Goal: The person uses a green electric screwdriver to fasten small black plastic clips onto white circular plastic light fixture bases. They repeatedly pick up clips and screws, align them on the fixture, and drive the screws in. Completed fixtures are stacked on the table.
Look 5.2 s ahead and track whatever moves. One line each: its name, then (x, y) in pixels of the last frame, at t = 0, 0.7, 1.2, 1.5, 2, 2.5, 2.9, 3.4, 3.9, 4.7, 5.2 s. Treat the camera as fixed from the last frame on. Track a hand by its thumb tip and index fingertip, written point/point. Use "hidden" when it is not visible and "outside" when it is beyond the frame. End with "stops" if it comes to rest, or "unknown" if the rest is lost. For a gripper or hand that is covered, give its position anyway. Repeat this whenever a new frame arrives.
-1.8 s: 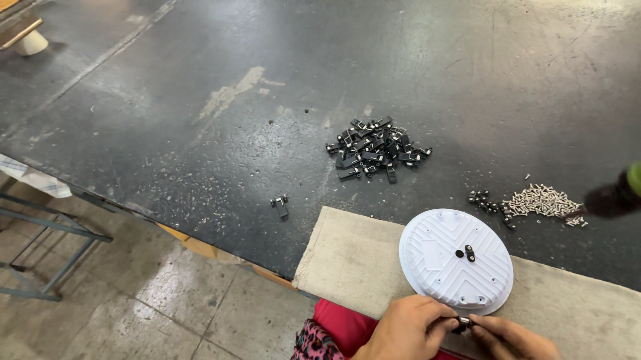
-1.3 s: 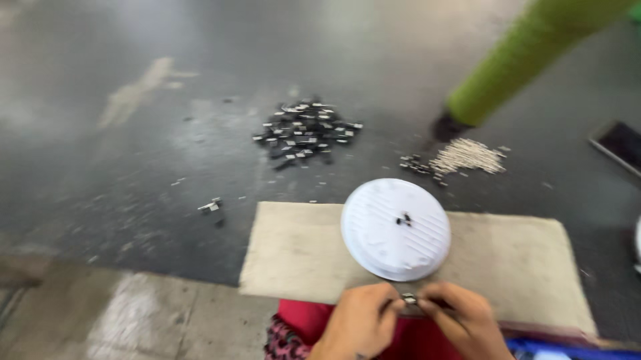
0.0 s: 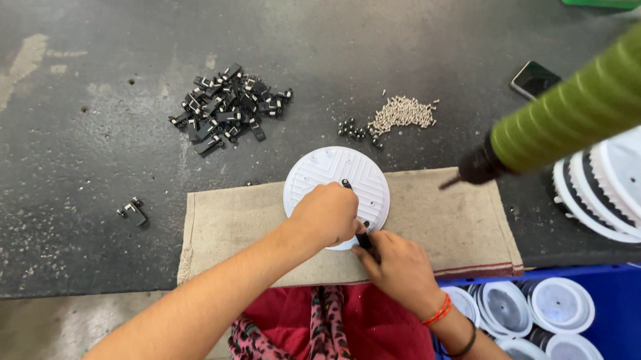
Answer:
black plastic clip with metal spring: (366, 241) (349, 238) (340, 237) (345, 236) (356, 231) (266, 244) (344, 276) (352, 288) (355, 296) (139, 199) (122, 224)
small black plastic end piece: hidden hidden hidden hidden hidden (414, 241) (383, 273) (367, 285) (365, 294) hidden hidden
left hand: (359, 231)/(341, 223) (334, 242)/(327, 235) (327, 238)/(320, 232) (336, 236)/(333, 231) (358, 241)/(351, 231) (266, 241)/(263, 225) (344, 285)/(343, 265) (350, 300)/(350, 278) (353, 303)/(352, 282) (152, 191)/(142, 180) (234, 153)/(226, 134)
right hand: (355, 250)/(372, 248) (361, 228)/(357, 218) (344, 231)/(343, 229) (350, 232)/(348, 227) (369, 228)/(362, 229) (428, 243)/(418, 234) (394, 279)/(386, 272) (376, 291)/(376, 286) (373, 296)/(373, 288) (397, 228)/(397, 222) (403, 225)/(402, 220)

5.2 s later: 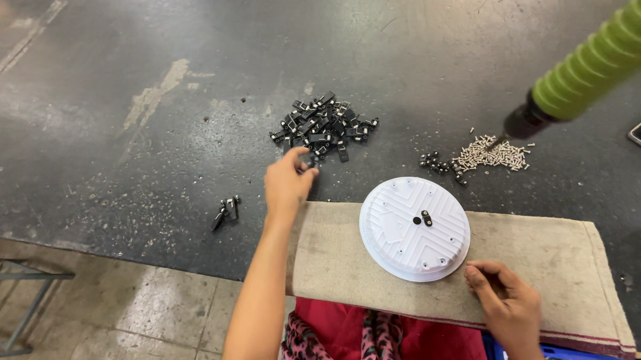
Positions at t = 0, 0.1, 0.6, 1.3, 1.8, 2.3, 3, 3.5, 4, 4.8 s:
black plastic clip with metal spring: (306, 162) (344, 182) (431, 292) (421, 296) (430, 317) (437, 278) (435, 273) (424, 276) (428, 276) (439, 261)
small black plastic end piece: hidden hidden (440, 294) (430, 293) (429, 311) hidden hidden hidden hidden hidden
left hand: (313, 171)/(309, 153) (329, 203)/(340, 197) (421, 296)/(423, 283) (407, 298)/(408, 302) (420, 314)/(423, 317) (432, 263)/(414, 255) (437, 256)/(439, 248) (421, 277)/(413, 276) (427, 278)/(415, 276) (433, 264)/(425, 268)
right hand: (474, 271)/(473, 265) (475, 276)/(471, 266) (448, 303)/(447, 292) (437, 297)/(430, 294) (441, 322)/(436, 335) (425, 287)/(442, 292) (458, 270)/(445, 256) (494, 189)/(486, 181) (482, 175)/(478, 171) (480, 177)/(483, 171)

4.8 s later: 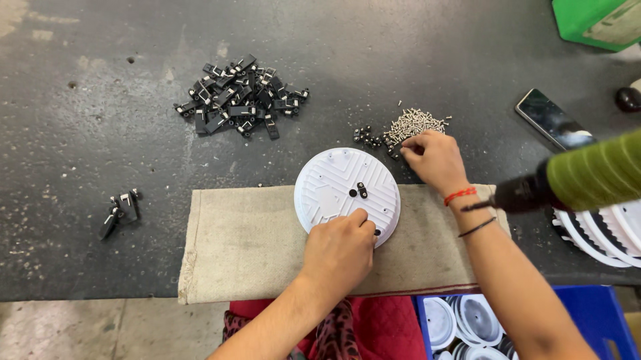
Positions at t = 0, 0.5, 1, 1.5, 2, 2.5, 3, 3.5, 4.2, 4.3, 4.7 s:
green electric screwdriver: (586, 178) (586, 178) (586, 178) (553, 135) (530, 215) (532, 222) (523, 227) (587, 176) (615, 104) stops
small silver screw: (403, 148) (382, 230) (379, 232) (379, 232) (380, 234) (382, 235) hidden hidden hidden hidden hidden
left hand: (370, 238)/(363, 243) (371, 237)/(370, 238) (373, 238)/(368, 240) (375, 239)/(367, 240) (375, 239)/(366, 241) (374, 242)/(368, 241) (373, 248)/(370, 248) (368, 251)/(352, 208) (367, 247)/(365, 239) (372, 248)/(369, 238) (379, 257)/(343, 190)
right hand: (404, 149)/(406, 143) (391, 237)/(392, 227) (433, 231)/(433, 201) (510, 135)/(532, 115) (480, 206)/(500, 195) (475, 216)/(496, 202) (448, 223)/(472, 204) (508, 200)/(511, 172) (405, 141)/(402, 136) (394, 139)/(394, 136) (388, 141)/(394, 137)

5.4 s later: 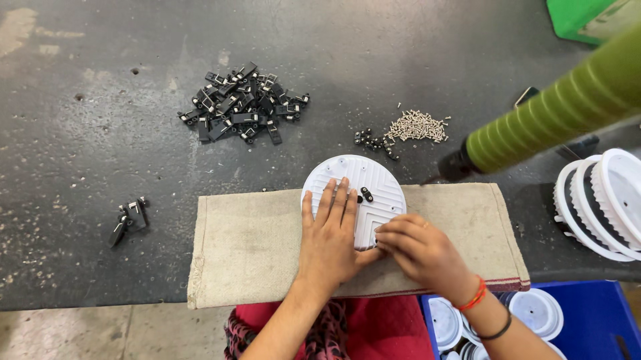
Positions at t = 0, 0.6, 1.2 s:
green electric screwdriver: (551, 115) (570, 190) (520, 229)
left hand: (380, 251)/(349, 191) (390, 255)/(349, 190) (398, 255)/(353, 189)
right hand: (387, 248)/(382, 238) (533, 172)/(560, 153) (444, 217)/(467, 212)

